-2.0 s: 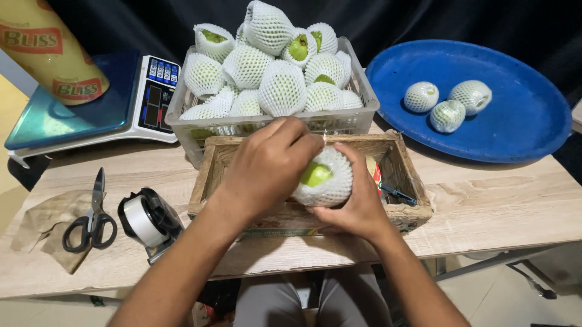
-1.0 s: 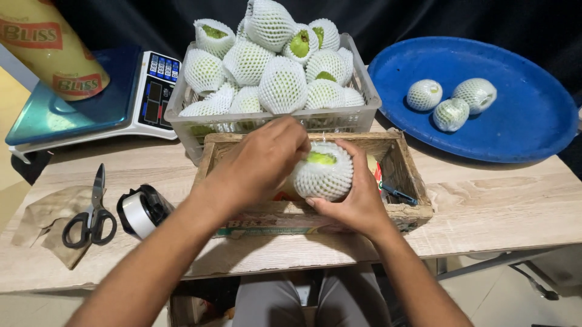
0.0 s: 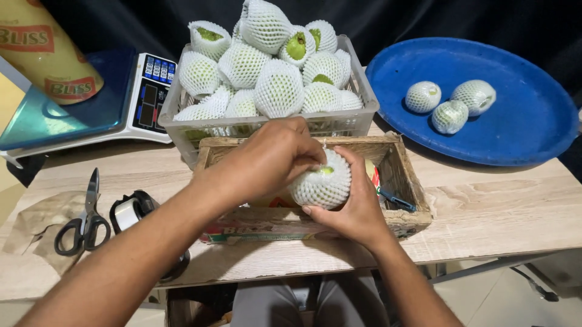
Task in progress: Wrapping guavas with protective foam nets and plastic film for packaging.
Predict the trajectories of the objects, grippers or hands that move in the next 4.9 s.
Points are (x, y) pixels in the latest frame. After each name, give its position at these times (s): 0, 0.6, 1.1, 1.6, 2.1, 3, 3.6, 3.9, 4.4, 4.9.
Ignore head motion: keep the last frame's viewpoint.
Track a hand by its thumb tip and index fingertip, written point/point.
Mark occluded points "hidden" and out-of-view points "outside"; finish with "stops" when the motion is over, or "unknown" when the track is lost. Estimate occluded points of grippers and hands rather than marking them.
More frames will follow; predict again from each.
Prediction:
guava in white foam net and plastic film: (321, 180) (323, 176) (322, 178) (329, 173) (329, 221) (304, 227) (350, 299) (277, 250) (327, 282) (292, 278)
left hand: (310, 165)/(320, 163) (310, 141)/(325, 145) (314, 155)/(323, 149) (332, 131)/(331, 134) (326, 170)/(330, 162) (293, 175)/(303, 173) (317, 260)/(340, 259) (282, 207)/(296, 210) (281, 238)/(292, 235) (270, 217)/(278, 215)
right hand: (306, 211)/(337, 144) (307, 205)/(342, 144) (305, 207)/(340, 146) (339, 189)/(365, 140) (352, 231)/(319, 168) (325, 220)/(320, 164) (323, 208)/(297, 225) (342, 249)/(305, 201) (312, 209)/(295, 194) (291, 225)/(273, 184)

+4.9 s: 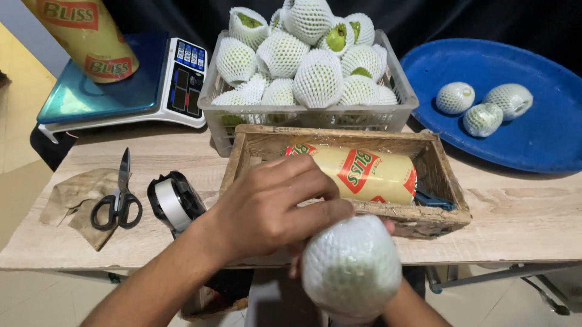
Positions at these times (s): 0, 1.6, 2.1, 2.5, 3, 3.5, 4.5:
guava in white foam net and plastic film: (352, 267) (261, 190) hidden hidden hidden hidden (262, 142)
black tape dispenser: (177, 206) (177, 206) (177, 206) (180, 211) (183, 216) (188, 211) (187, 213)
left hand: (344, 205)/(350, 203) (240, 206)/(260, 167) (55, 197)/(74, 164) unknown
right hand: (348, 216)/(319, 175) (265, 249)/(269, 149) (206, 234)/(210, 218) (194, 219)/(195, 209) (188, 229)/(188, 219) (205, 249)/(204, 250) (307, 187)/(308, 198)

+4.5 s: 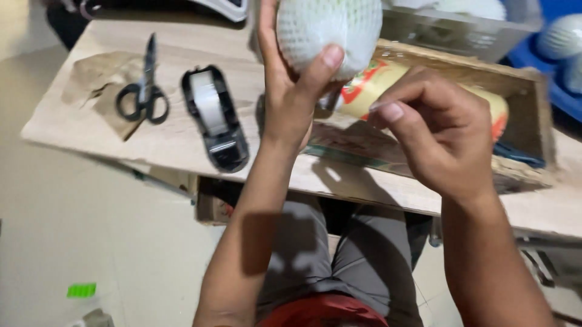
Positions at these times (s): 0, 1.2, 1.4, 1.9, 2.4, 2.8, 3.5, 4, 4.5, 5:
guava in white foam net and plastic film: (329, 32) (391, 60) (392, 61) (394, 64) (396, 69) (393, 69) (389, 68) (393, 69) (394, 73) (389, 67)
left hand: (334, 54)/outside (401, 88)/(360, 24) (403, 91)/(362, 26) (405, 94)/(367, 28) (407, 101)/(371, 33) (403, 97)/(370, 32) (411, 107)/(370, 27) (406, 110)/(374, 30) (410, 119)/(378, 30) (410, 108)/(367, 30)
right hand: (385, 100)/(380, 115) (413, 98)/(428, 125) (413, 99)/(427, 118) (420, 111)/(430, 128) (413, 117)/(442, 86) (407, 116)/(432, 91) (426, 113)/(431, 93) (425, 96)/(433, 93) (417, 89)/(432, 99) (416, 101)/(431, 86)

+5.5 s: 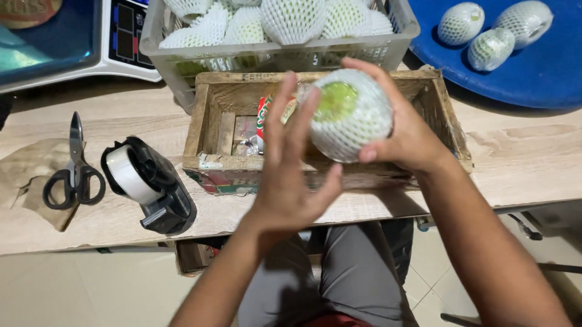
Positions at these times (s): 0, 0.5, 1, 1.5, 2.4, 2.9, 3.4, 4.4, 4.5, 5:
guava in white foam net and plastic film: (349, 115) (375, 131) (375, 123) (371, 125) (377, 122) (373, 122) (377, 124) (386, 140) (367, 141) (375, 148)
left hand: (340, 164)/(313, 97) (367, 86)/(356, 80) (365, 138)/(358, 110) (343, 86)/(334, 67) (331, 108)/(359, 86) (354, 67)/(346, 61) (351, 81)/(368, 83) (363, 73)/(371, 70) (343, 82)/(347, 77) (337, 84)/(343, 72)
right hand: (357, 156)/(346, 63) (380, 172)/(373, 80) (378, 157)/(374, 81) (380, 157)/(374, 84) (384, 147)/(375, 82) (384, 146)/(371, 84) (398, 135)/(369, 87) (451, 122)/(352, 100) (403, 151)/(354, 107) (490, 141)/(411, 93)

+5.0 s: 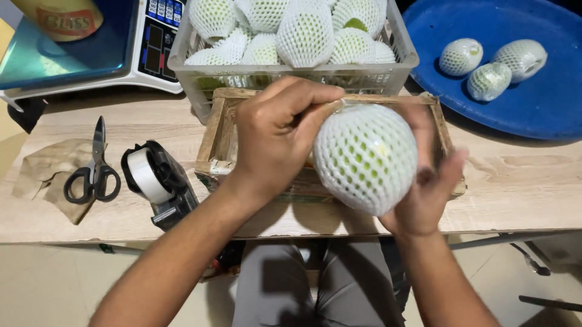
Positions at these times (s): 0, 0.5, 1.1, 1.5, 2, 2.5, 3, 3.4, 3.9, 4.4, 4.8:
guava in white foam net and plastic film: (366, 158) (356, 133) (357, 146) (340, 126) (342, 134) (348, 147) (331, 136) (330, 136) (321, 155) (215, 154) outside
left hand: (334, 102)/(339, 92) (328, 89)/(330, 75) (332, 100)/(340, 88) (328, 66)/(323, 73) (333, 68)/(334, 69) (336, 79)/(332, 81) (305, 111)/(304, 99) (291, 146)/(309, 125) (291, 155)/(295, 124) (165, 192)/(200, 126) outside
right hand: (465, 156)/(400, 113) (424, 162)/(421, 116) (397, 155)/(362, 138) (390, 156)/(389, 123) (375, 169)/(338, 138) (397, 162)/(317, 142) (334, 179)/(375, 121) (321, 180)/(376, 130) (312, 201)/(367, 153) (269, 210)/(288, 150) (178, 213)/(175, 195)

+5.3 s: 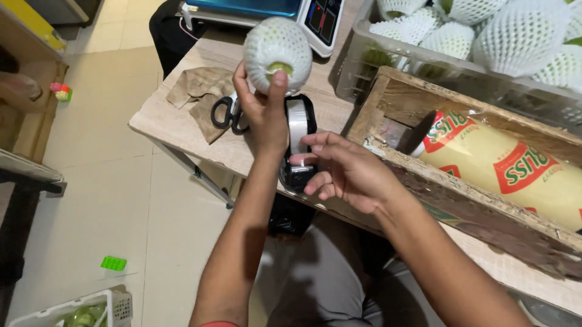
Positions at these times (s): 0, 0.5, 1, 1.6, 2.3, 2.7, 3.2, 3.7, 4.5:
guava in white foam net and plastic film: (277, 56) (279, 56) (282, 56) (288, 54) (345, 51) (509, 119) (507, 119) (500, 122) (495, 125)
black tape dispenser: (299, 143) (293, 145) (294, 147) (304, 147) (351, 148) stops
left hand: (281, 76)/(256, 60) (283, 74)/(254, 60) (290, 75)/(257, 58) (296, 71)/(260, 54) (349, 81)/(304, 45) (515, 147)/(482, 79) (520, 145)/(485, 80) (507, 147)/(480, 85) (502, 151)/(474, 91)
right hand: (317, 148)/(303, 144) (309, 171)/(301, 163) (300, 188)/(312, 179) (300, 188)/(311, 176) (470, 176)/(454, 168) (535, 170)/(555, 111) (520, 145)/(542, 120) (525, 149)/(531, 126) (502, 194)/(531, 158)

